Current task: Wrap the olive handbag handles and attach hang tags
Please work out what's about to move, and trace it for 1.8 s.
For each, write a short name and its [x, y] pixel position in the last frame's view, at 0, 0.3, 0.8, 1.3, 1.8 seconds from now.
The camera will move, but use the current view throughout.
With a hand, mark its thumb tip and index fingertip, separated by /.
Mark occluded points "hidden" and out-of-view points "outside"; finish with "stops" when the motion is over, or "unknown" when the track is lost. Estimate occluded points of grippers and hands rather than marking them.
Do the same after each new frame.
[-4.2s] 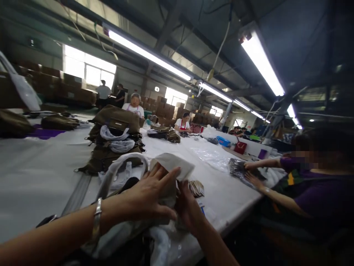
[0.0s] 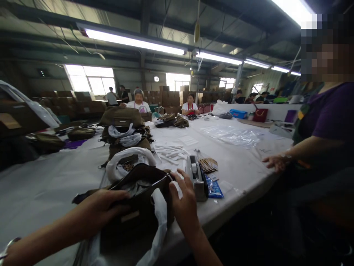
olive handbag with grey lining: [132, 211] [131, 213] [119, 218] [119, 216] [114, 221]
right hand: [172, 182]/[169, 174] [165, 197]/[161, 185] [147, 181]/[141, 183] [141, 164]/[141, 170] [134, 183]/[141, 172]

